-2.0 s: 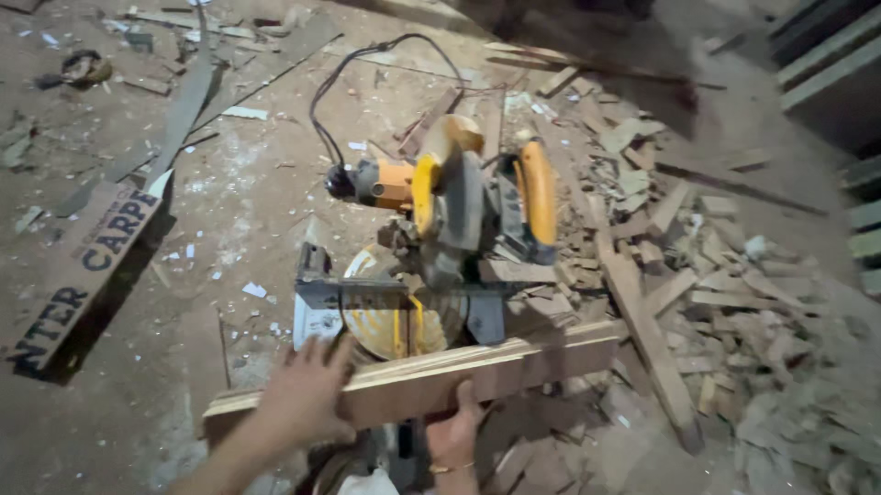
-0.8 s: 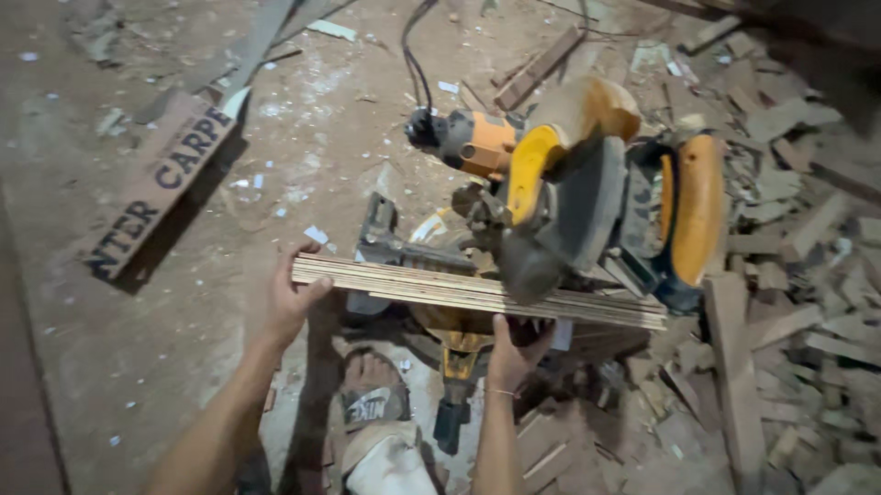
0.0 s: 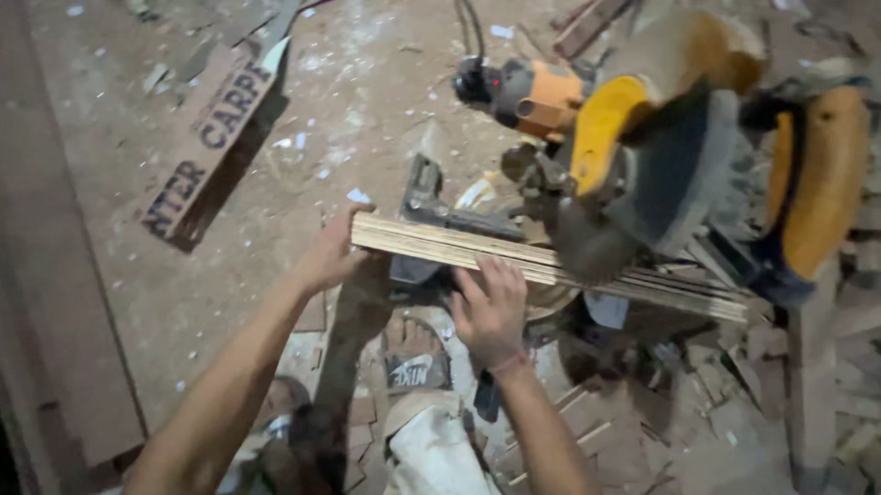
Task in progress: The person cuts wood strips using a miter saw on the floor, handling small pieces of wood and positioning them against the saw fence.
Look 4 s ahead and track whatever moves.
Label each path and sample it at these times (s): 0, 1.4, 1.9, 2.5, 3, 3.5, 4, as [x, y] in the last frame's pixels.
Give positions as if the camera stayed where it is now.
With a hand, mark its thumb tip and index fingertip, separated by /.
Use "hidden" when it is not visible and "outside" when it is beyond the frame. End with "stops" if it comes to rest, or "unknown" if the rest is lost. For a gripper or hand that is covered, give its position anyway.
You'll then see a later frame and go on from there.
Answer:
stack of long plywood strips: [537, 265] [530, 270] [540, 275] [538, 274] [545, 285] [525, 291] [515, 287]
small thin flat wood piece: [312, 268] [349, 183] [363, 190] [368, 187] [379, 200] [301, 229] [285, 242]
left hand: [367, 253]/[365, 209] [375, 215]/[380, 190] [372, 208]/[386, 190] [376, 208]/[390, 186] [376, 212]/[387, 194] [331, 233]/[322, 215] [330, 260]/[295, 238]
right hand: [459, 290]/[465, 265] [442, 269]/[438, 220] [437, 266]/[437, 217] [435, 269]/[433, 223] [436, 268]/[433, 225] [443, 270]/[435, 228] [445, 276]/[441, 229]

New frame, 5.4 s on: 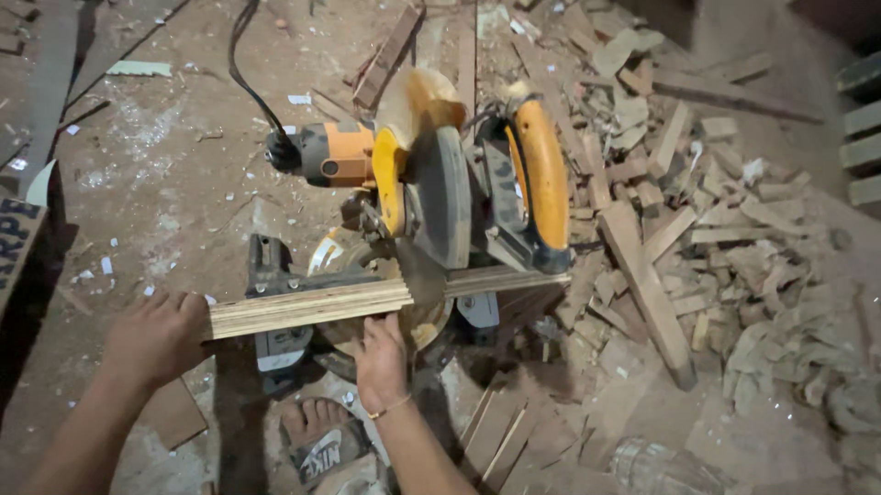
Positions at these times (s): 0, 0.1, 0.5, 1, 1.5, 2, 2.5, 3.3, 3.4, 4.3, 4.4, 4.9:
stack of long plywood strips: [383, 296] [379, 293] [362, 298] [363, 295] [349, 297] [352, 291] [353, 296] [356, 283] [352, 278] [353, 291] stops
yellow and grey miter saw head: [434, 179] [434, 179] [434, 179] [434, 179] [410, 192] [405, 232] [405, 235] [408, 223] [402, 217] [402, 233] [401, 233] [405, 242]
left hand: [215, 341]/[195, 311] [213, 345]/[196, 305] [222, 325]/[217, 308] [256, 337]/[226, 306] [250, 340]/[225, 301] [255, 335]/[222, 301] [252, 340]/[225, 297] [251, 329]/[221, 292] [252, 331]/[220, 296] [247, 335]/[214, 307] [248, 335]/[216, 306] [249, 338]/[216, 297]
right hand: [371, 324]/[383, 299] [367, 321]/[381, 294] [361, 322]/[369, 297] [584, 244]/[566, 235] [483, 143]/[488, 130] [489, 217]/[508, 180] [490, 220]/[504, 199] [491, 215]/[521, 177] [483, 211]/[513, 179] [483, 211]/[496, 188] [485, 214]/[497, 186] [486, 225]/[496, 207]

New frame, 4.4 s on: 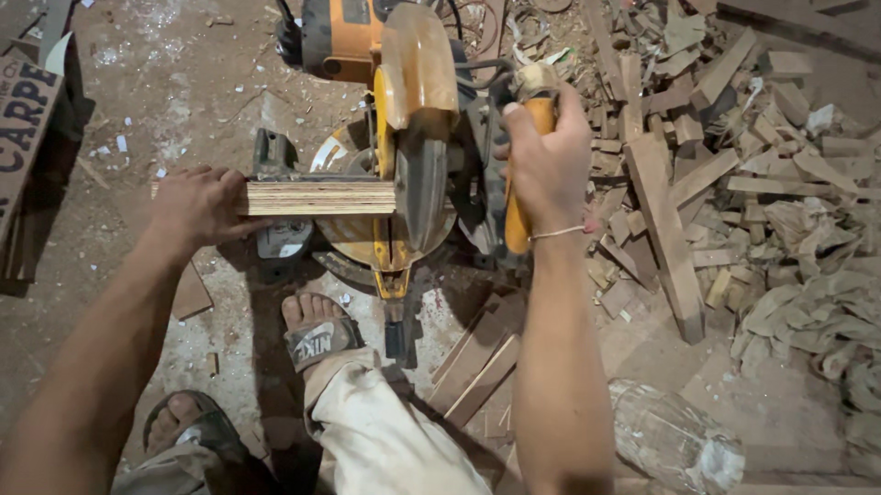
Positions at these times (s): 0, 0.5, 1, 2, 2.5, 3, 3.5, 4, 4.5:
yellow and grey miter saw head: [420, 124] [416, 134] [413, 128] [390, 142] [393, 145] [393, 149] [395, 153] stops
right hand: [512, 109]/[532, 80] [512, 121]/[527, 104] [512, 117]/[527, 97] [505, 127]/[515, 126] [507, 140]/[519, 118] [505, 144]/[522, 116] [510, 150]/[524, 140] [506, 152]/[507, 170] [503, 167]/[500, 175]

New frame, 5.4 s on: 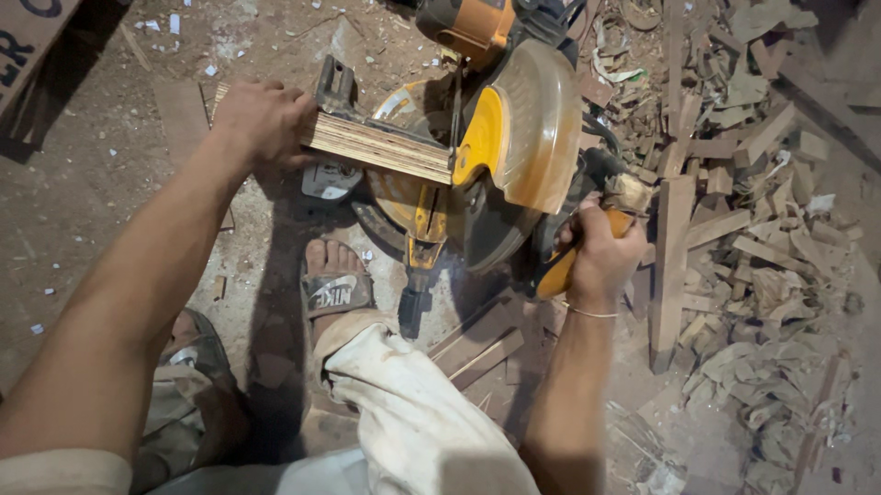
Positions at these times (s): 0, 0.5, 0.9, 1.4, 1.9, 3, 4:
right hand: [588, 199]/[587, 202] [589, 201]/[586, 210] [584, 206]/[584, 211] [580, 212]/[583, 215] [578, 217]/[582, 216] [572, 226]/[579, 222] [570, 232]/[575, 227]

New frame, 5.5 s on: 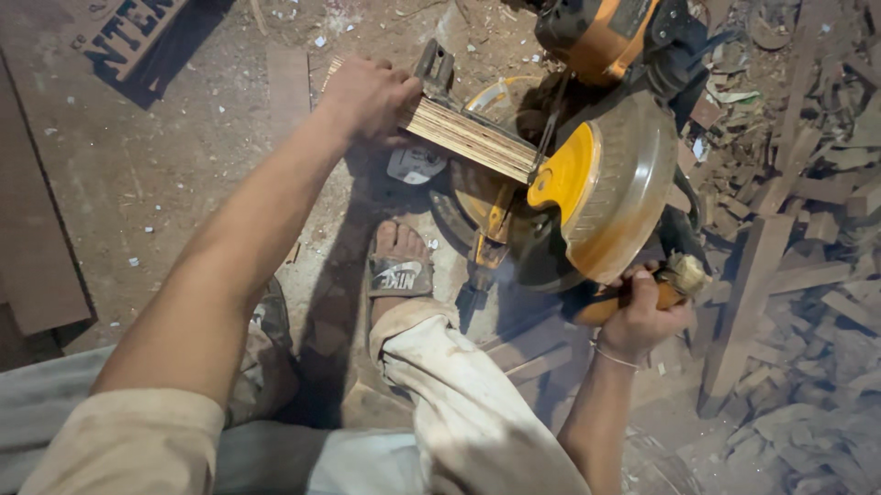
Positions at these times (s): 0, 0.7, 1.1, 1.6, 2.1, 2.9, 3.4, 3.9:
stack of long plywood strips: [508, 157] [512, 155] [508, 154] [507, 153] [507, 151] [507, 151] [520, 156] [643, 241]
yellow and grey miter saw head: [606, 186] [606, 187] [601, 189] [599, 190] [596, 190] [580, 195] [628, 151] [706, 126]
left hand: [415, 148]/[403, 95] [408, 144]/[400, 88] [405, 145]/[401, 86] [407, 143]/[400, 86] [409, 143]/[400, 84] [409, 140]/[394, 87] [395, 145]/[390, 95] [226, 110]/[186, 71]
right hand: [644, 270]/[649, 265] [642, 270]/[650, 266] [636, 271]/[647, 266] [632, 271]/[639, 269] [628, 271]/[635, 268] [606, 275]/[610, 272] [719, 192]/[751, 176] [860, 102]/[874, 112]

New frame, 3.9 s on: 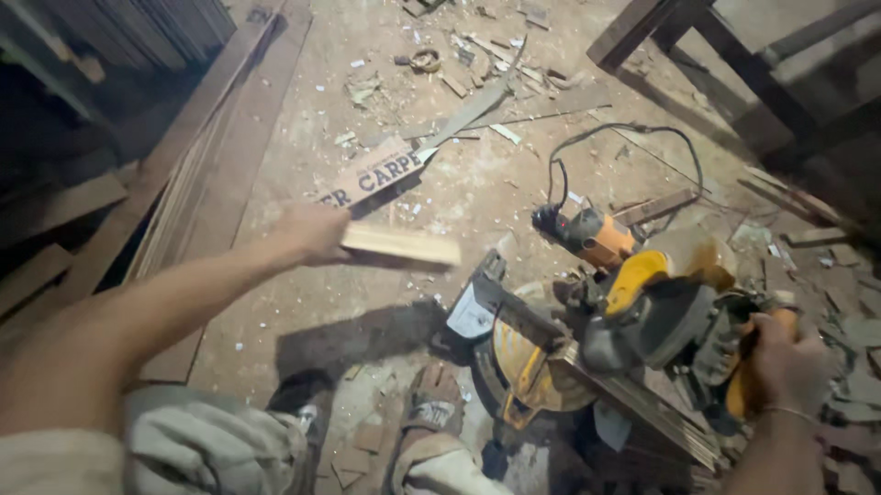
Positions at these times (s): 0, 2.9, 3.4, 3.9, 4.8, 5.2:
stack of long plywood strips: [636, 406] [611, 363] [486, 351] [491, 323] stops
yellow and grey miter saw head: [661, 309] [663, 252] stops
stack of short plywood strips: [374, 243] [350, 158] stops
single brown plywood strip: hidden [255, 285] [309, 293] [418, 313] [450, 331] [454, 333]
right hand: [761, 316]/[774, 325] [605, 387]/[624, 359] [481, 373]/[490, 348] [485, 347]/[495, 326] [488, 346]/[497, 326] [465, 348]/[477, 342]

